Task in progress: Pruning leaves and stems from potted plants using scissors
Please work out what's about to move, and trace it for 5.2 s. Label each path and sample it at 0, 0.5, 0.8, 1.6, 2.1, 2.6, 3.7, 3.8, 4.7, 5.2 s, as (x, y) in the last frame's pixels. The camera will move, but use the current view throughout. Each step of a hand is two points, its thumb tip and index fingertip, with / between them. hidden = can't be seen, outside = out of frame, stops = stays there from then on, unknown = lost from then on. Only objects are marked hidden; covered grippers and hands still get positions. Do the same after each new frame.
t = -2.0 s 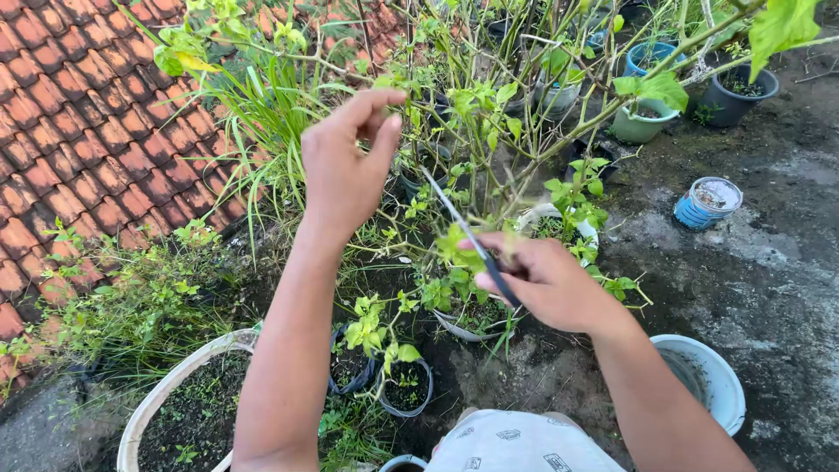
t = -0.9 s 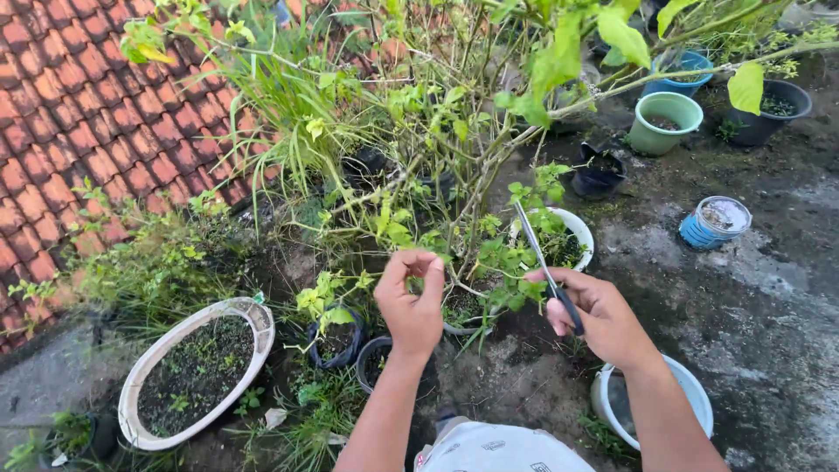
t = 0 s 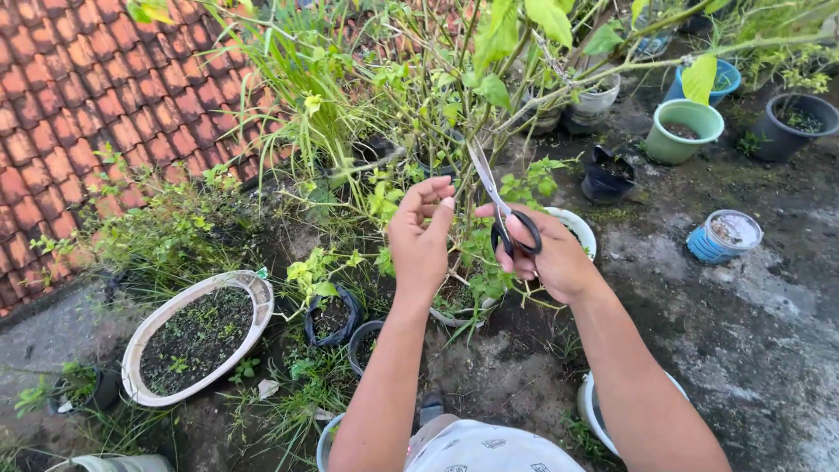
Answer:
black-handled scissors: (501, 207) (488, 176) (487, 175) (508, 204) (507, 177) (504, 174) (504, 185) (505, 186) (517, 178) (513, 186)
left hand: (449, 205)/(452, 183) (456, 151)/(439, 108) (462, 148)/(460, 107) (439, 169)/(445, 151) (469, 165)/(450, 121) (465, 136)/(475, 126) (446, 139)/(454, 129) (440, 148)/(447, 138) (438, 173)/(449, 173) (447, 175)/(460, 176)
right hand: (507, 216)/(481, 211) (496, 181)/(474, 182) (494, 182)/(476, 181) (520, 210)/(489, 213) (514, 182)/(491, 186) (507, 180)/(486, 185) (508, 191)/(484, 197) (511, 192)/(487, 198) (513, 182)/(502, 183) (506, 196)/(497, 194)

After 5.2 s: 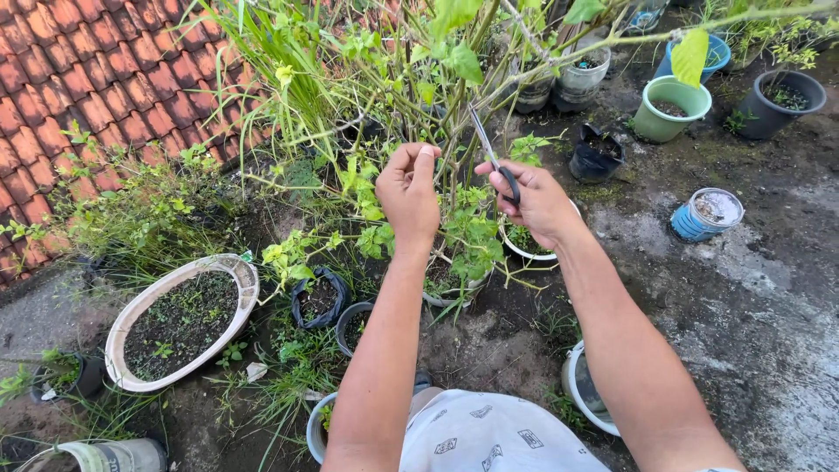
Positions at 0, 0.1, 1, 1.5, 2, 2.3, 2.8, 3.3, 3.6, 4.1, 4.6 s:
left hand: (425, 151)/(440, 152) (429, 152)/(446, 153) (438, 164)/(450, 162) (436, 169)/(448, 168) (464, 157)/(464, 131) (462, 160)/(465, 139) (454, 168)/(461, 153) (481, 150)/(473, 104) (485, 146)/(487, 96) (479, 148)/(470, 108) (479, 173)/(480, 153)
right hand: (488, 173)/(480, 171) (487, 173)/(478, 170) (494, 171)/(478, 177) (495, 155)/(477, 158) (493, 154)/(482, 156) (490, 164)/(481, 159) (495, 189)/(491, 161) (500, 187)/(499, 161) (500, 176)/(492, 158) (500, 173)/(490, 162) (498, 174)/(487, 172)

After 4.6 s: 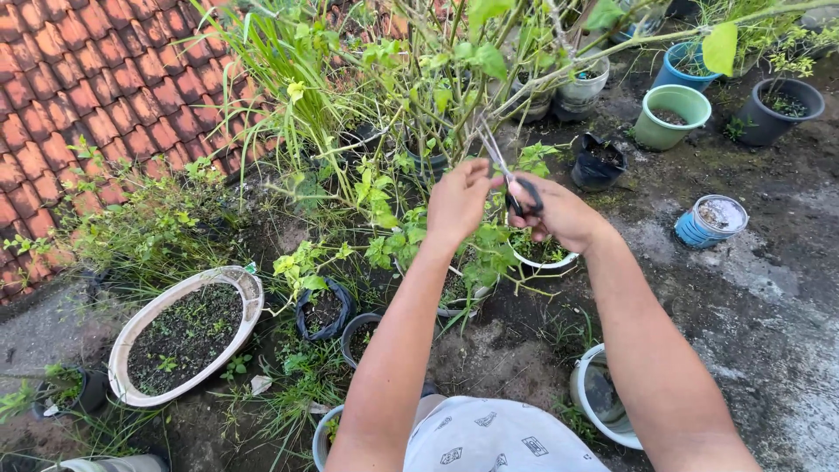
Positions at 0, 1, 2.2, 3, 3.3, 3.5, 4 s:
black-handled scissors: (506, 174) (562, 256) (548, 182) (548, 169) (553, 171) (549, 186) (580, 197)
left hand: (489, 183)/(490, 164) (505, 165)/(496, 142) (505, 157)/(504, 159) (505, 163)/(509, 161) (507, 166)/(511, 162) (496, 173)/(504, 172) (509, 176)/(504, 164)
right hand: (509, 184)/(497, 182) (553, 278)/(551, 260) (559, 194)/(545, 198) (556, 173)/(548, 184) (557, 181)/(551, 188) (557, 199)/(540, 200) (580, 215)/(573, 204)

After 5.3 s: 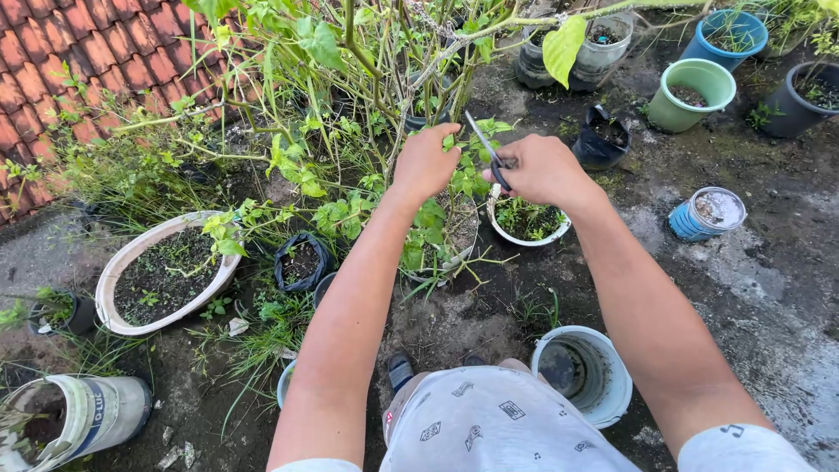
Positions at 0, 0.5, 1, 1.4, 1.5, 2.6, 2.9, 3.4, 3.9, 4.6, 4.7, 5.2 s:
black-handled scissors: (492, 153) (532, 193) (533, 177) (527, 100) (511, 99) (512, 94) (551, 167) (536, 245) (522, 248) (499, 264) (498, 272) (490, 275)
left hand: (461, 152)/(466, 129) (426, 165)/(448, 165) (481, 221)/(499, 215) (555, 305)/(566, 301) (558, 325)/(568, 329) (485, 271)/(493, 261) (469, 273)/(477, 262) (450, 272)/(455, 262) (443, 275)/(444, 267) (429, 257)/(413, 247) (429, 259)/(415, 244) (417, 261)/(412, 256)
right hand: (492, 171)/(489, 161) (522, 209)/(518, 201) (525, 192)/(533, 185) (519, 134)/(526, 118) (505, 136)/(509, 108) (506, 122)/(512, 105) (544, 178)/(546, 169) (525, 260)/(529, 247) (515, 268)/(518, 250) (497, 286)/(495, 267) (494, 290)/(492, 272) (488, 296)/(486, 279)

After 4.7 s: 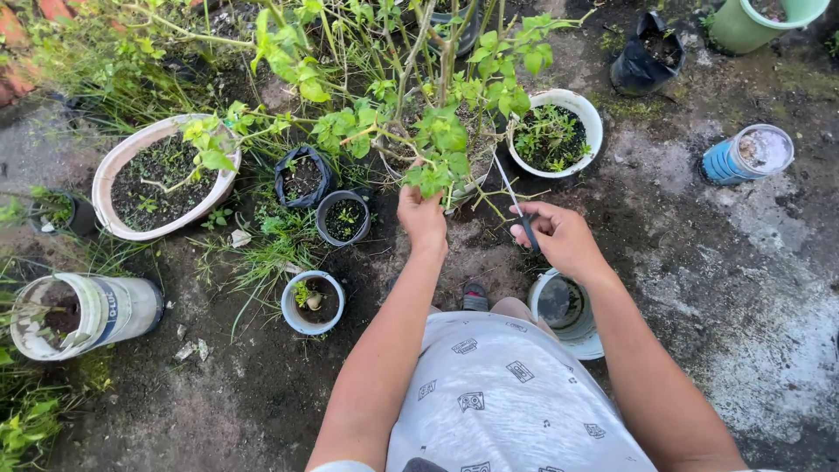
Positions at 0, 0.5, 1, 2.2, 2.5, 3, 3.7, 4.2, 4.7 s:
black-handled scissors: (519, 211) (510, 214) (522, 201) (457, 148) (435, 133) (388, 139) outside outside (344, 40)
left hand: (441, 189)/(427, 171) (427, 190)/(423, 184) (383, 187)/(380, 169) (440, 129)/(439, 95) (387, 117)/(390, 78) outside outside outside outside
right hand: (513, 231)/(513, 210) (505, 236)/(505, 217) (513, 229)/(516, 203) (466, 202)/(467, 158) (445, 190)/(456, 163) (386, 186)/(378, 187) (281, 16)/(276, 68) outside/(279, 38) (349, 90)/(337, 118)

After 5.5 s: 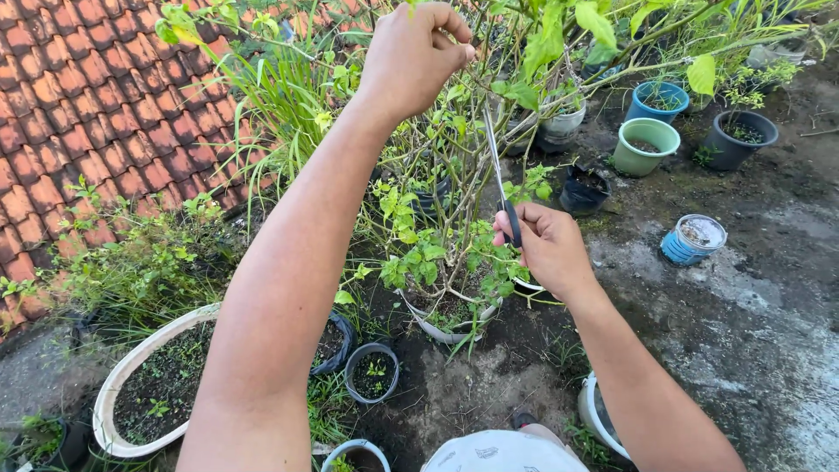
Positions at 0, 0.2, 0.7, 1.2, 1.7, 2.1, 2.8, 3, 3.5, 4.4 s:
black-handled scissors: (501, 187) (505, 187) (506, 171) (507, 169) (511, 159) (513, 162) (502, 170) (499, 190) (528, 218) (511, 134)
left hand: (473, 53)/(468, 52) (467, 46)/(466, 45) (468, 50)/(467, 48) (463, 48)/(466, 50) (470, 52)/(470, 50) (466, 51)/(466, 47) (453, 58)/(457, 56) (431, 57)/(433, 57) (461, 86)/(469, 101) outside
right hand: (499, 215)/(496, 232) (501, 216)/(494, 229) (503, 195)/(494, 216) (502, 192)/(493, 213) (510, 178)/(498, 201) (510, 182)/(504, 203) (497, 193)/(494, 212) (499, 222)/(492, 230) (521, 253)/(534, 256) (514, 172)/(490, 188)

